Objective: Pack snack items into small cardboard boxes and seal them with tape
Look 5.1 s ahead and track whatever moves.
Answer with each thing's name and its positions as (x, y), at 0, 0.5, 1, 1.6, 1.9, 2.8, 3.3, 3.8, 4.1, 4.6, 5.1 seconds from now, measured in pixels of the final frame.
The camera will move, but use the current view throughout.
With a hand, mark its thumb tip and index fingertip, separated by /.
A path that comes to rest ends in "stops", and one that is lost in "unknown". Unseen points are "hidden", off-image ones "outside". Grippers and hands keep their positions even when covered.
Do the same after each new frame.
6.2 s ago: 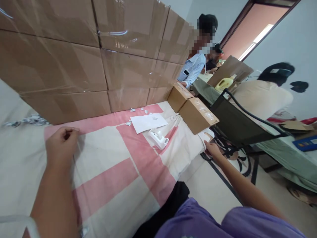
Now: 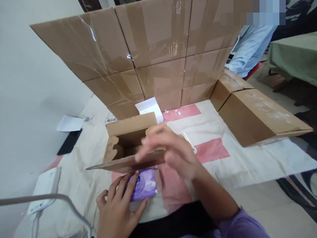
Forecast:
small cardboard box with flaps: (131, 145) (137, 144) (139, 150) (141, 156) (140, 153) (133, 157) (131, 159) (132, 158) (128, 160) (135, 149) (137, 147)
purple snack pack: (142, 184) (123, 160) (92, 118) (134, 144) (141, 147) (138, 160) (135, 165) (128, 159) (128, 159) (128, 159) hidden
right hand: (157, 168)/(132, 149) (176, 135)/(169, 140) (174, 127)/(170, 135) (172, 125)/(168, 131) (171, 125)/(168, 131) (167, 128)/(165, 135) (166, 129)/(163, 136) (166, 142)/(164, 133) (160, 149)/(145, 147) (165, 148)/(159, 129) (158, 135)/(154, 124)

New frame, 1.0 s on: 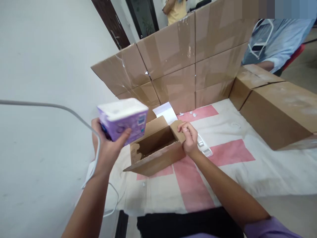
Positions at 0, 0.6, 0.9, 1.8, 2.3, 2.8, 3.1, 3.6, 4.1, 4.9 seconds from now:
small cardboard box with flaps: (156, 147) (158, 152) (157, 150) (152, 153) (150, 154) (151, 153) (148, 156) (153, 146) (154, 145) (155, 141)
purple snack pack: (124, 120) (152, 142) (158, 144) (155, 156) (153, 161) (148, 153) (148, 153) (148, 153) hidden hidden
left hand: (127, 128)/(110, 116) (156, 150)/(158, 149) (162, 153)/(162, 157) (157, 157)/(159, 156) (158, 160)/(166, 154) (137, 150)/(139, 149) (130, 160)/(110, 150) (113, 154)/(132, 144) (133, 153)/(125, 141) (160, 149)/(157, 134)
right hand: (185, 127)/(182, 134) (184, 125)/(180, 131) (183, 125)/(180, 131) (179, 129)/(177, 134) (178, 129)/(176, 135) (177, 140)/(176, 132) (173, 145)/(160, 144) (177, 145)/(172, 129) (172, 135)/(168, 126) (197, 131)/(193, 132)

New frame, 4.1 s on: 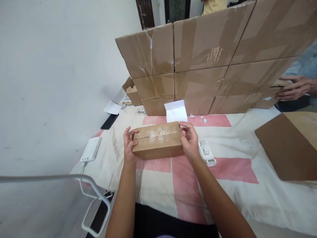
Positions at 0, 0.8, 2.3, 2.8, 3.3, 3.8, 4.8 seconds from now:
left hand: (136, 142)/(130, 128) (164, 145)/(165, 130) (211, 167)/(206, 139) (211, 165)/(207, 140) (211, 168)/(212, 161) (186, 144)/(189, 152) (166, 123)/(170, 119)
right hand: (181, 136)/(180, 125) (209, 139)/(204, 139) (209, 162)/(212, 174) (207, 163)/(211, 176) (209, 172)/(205, 172) (183, 146)/(191, 131) (174, 135)/(172, 130)

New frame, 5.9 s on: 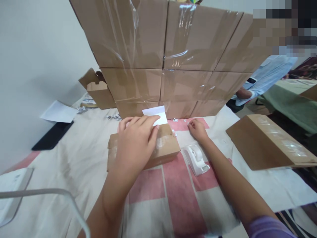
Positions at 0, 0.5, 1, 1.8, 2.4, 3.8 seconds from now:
small cardboard box with flaps: (144, 148) (145, 148) (145, 148) (149, 150) (146, 149) (155, 150)
small whitish tape scrap: (188, 124) (193, 131) (196, 129) (195, 130) (195, 130) (187, 133)
left hand: (154, 125)/(160, 121) (157, 126)/(161, 122) (161, 128)/(164, 124) (164, 129)/(168, 126) (178, 149)/(178, 135) (203, 167)/(204, 163)
right hand: (190, 125)/(189, 126) (194, 129)/(194, 130) (195, 128)/(196, 131) (195, 129)/(194, 132) (194, 132)/(194, 132) (188, 132)/(187, 134)

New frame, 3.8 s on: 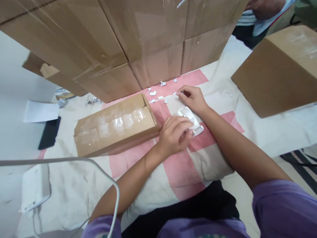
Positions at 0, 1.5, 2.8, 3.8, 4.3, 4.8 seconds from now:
small whitish tape scrap: (176, 95) (176, 91) (169, 101) stops
right hand: (176, 93)/(177, 96) (175, 93)/(174, 91) (171, 103)/(170, 101) (172, 104)/(173, 103) stops

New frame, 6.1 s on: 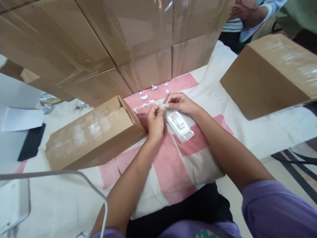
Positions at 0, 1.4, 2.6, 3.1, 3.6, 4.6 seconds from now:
right hand: (165, 108)/(166, 106) (163, 108)/(164, 108) (163, 109)/(165, 109) (164, 107)/(167, 108) (165, 106)/(167, 107) (166, 98)/(170, 104)

